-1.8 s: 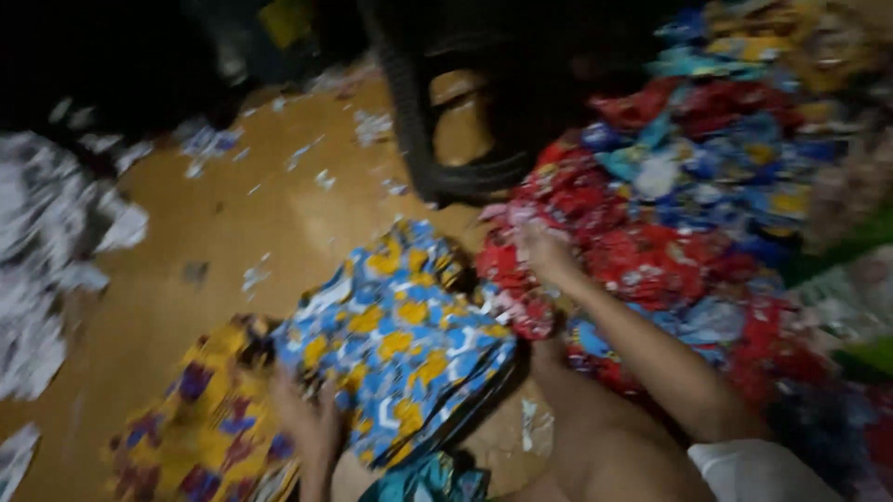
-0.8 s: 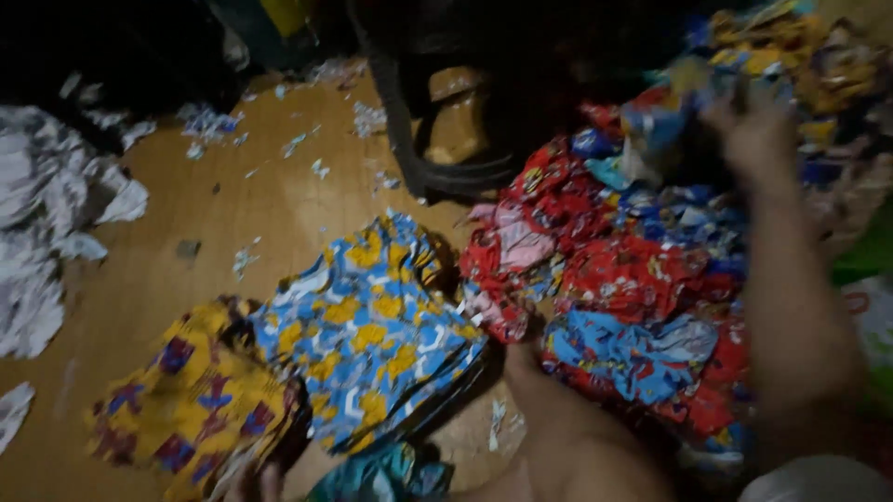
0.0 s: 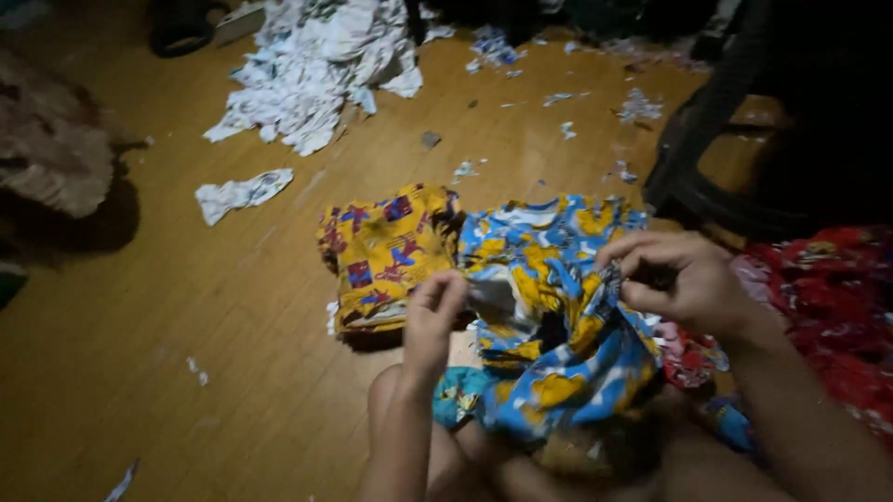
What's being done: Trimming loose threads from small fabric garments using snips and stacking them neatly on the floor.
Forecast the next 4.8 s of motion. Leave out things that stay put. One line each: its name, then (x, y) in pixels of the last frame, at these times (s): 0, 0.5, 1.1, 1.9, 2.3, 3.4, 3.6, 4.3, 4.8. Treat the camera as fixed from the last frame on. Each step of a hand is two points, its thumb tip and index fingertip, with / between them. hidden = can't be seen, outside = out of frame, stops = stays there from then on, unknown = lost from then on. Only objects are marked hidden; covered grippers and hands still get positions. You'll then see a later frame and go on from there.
blue and yellow cartoon-print shirt: (565, 349) (494, 339) (506, 372) (504, 354) (485, 338) (489, 348) (491, 347) (503, 404) (498, 364)
thread snips: hidden hidden hidden (547, 286) (544, 286) (542, 310) (556, 292) (541, 309) (530, 322)
left hand: (465, 289)/(472, 284) (457, 277)/(455, 263) (486, 358)/(478, 335) (486, 348)/(483, 365) (471, 313)/(470, 323) (482, 330)/(485, 308) (485, 329)/(489, 317) (479, 331)/(487, 312) (470, 310)/(469, 309)
right hand: (626, 293)/(623, 291) (529, 347)/(506, 334) (537, 352)/(508, 321) (526, 300)/(540, 317) (532, 300)/(535, 265) (527, 318)/(519, 303) (532, 313)/(528, 285) (513, 356)/(497, 312) (506, 333)/(504, 327)

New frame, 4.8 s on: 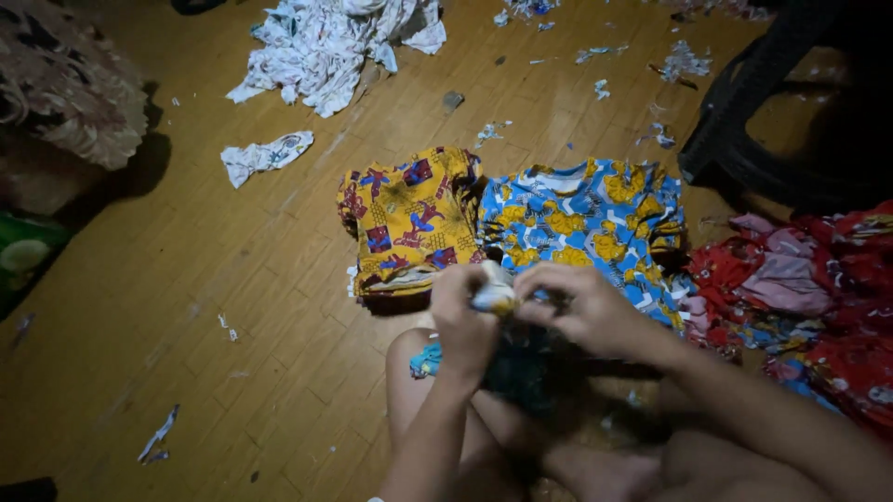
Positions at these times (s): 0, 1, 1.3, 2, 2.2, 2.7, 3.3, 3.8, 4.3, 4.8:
blue and yellow cartoon-print shirt: (513, 342) (513, 339) (513, 342) (511, 335) (510, 335) (525, 334) (591, 282) (576, 280) (576, 277) (594, 262)
thread snips: (550, 298) (558, 266) (586, 250) (579, 286) (581, 287) (596, 288) hidden hidden (717, 262) (623, 160)
left hand: (486, 284)/(485, 283) (486, 285)/(508, 296) (486, 275)/(499, 261) (480, 279)/(498, 279) (486, 281)/(503, 279) (537, 290)/(532, 308) (534, 304)/(527, 290) (513, 333)/(514, 328) (471, 235)/(465, 217) (578, 211)/(571, 175)
right hand: (524, 310)/(521, 303) (536, 274)/(547, 297) (558, 257)/(567, 219) (558, 302)/(555, 268) (559, 302)/(554, 272) (567, 308)/(569, 286) (657, 257)/(661, 244) (640, 357)/(633, 325) (709, 281)/(707, 254) (619, 194)/(606, 166)

